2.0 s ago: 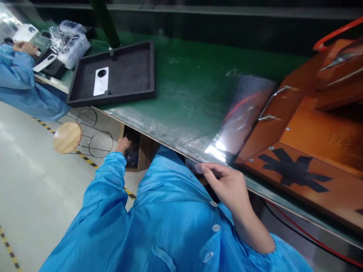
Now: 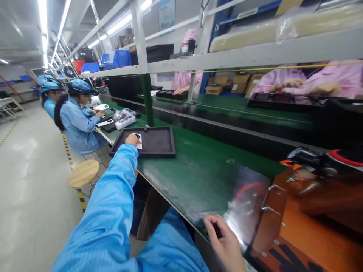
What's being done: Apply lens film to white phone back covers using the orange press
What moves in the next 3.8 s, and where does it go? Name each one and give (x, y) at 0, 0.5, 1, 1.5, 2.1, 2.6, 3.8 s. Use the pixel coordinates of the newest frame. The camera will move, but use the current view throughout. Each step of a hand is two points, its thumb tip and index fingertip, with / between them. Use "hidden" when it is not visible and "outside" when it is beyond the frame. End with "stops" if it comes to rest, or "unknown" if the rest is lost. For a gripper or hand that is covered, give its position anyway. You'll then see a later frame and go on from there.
white phone back cover: (137, 141) (191, 207) (199, 211) (200, 211) (200, 211) (200, 211) (217, 235)
small clear lens film: (201, 221) (213, 214) (205, 197) (201, 198) (200, 198) (200, 198) hidden
left hand: (143, 135)/(139, 133) (186, 200)/(184, 181) (191, 219)/(188, 199) (197, 244)/(197, 217) (198, 244)/(196, 218) (198, 244)/(197, 217) (176, 191)/(188, 185)
right hand: (205, 217)/(205, 224) (221, 215)/(220, 225) (213, 195)/(212, 201) (206, 196)/(210, 204) (207, 197)/(206, 202) (206, 196)/(206, 202) (230, 258)/(224, 243)

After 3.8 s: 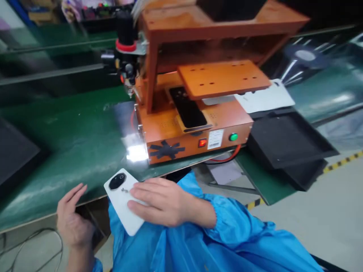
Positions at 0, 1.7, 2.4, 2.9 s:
white phone back cover: (126, 201) (192, 120) (194, 108) (194, 108)
white phone back cover: hidden (203, 100) (248, 115) (253, 90)
left hand: (73, 211)/(86, 184) (196, 105)/(179, 91) (167, 133)/(172, 124) (130, 162)/(130, 160)
right hand: (140, 207)/(131, 202) (203, 119)/(202, 114) (283, 130)/(266, 120) (261, 101)/(248, 99)

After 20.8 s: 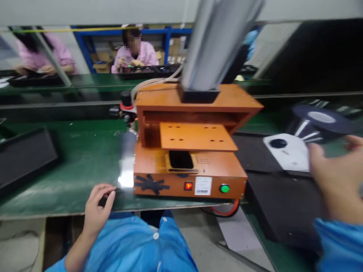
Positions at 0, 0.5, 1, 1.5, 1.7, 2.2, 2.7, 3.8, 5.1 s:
clear rectangular film sheet: hidden hidden hidden hidden (111, 175) (111, 175) (112, 174) (118, 180) (121, 174)

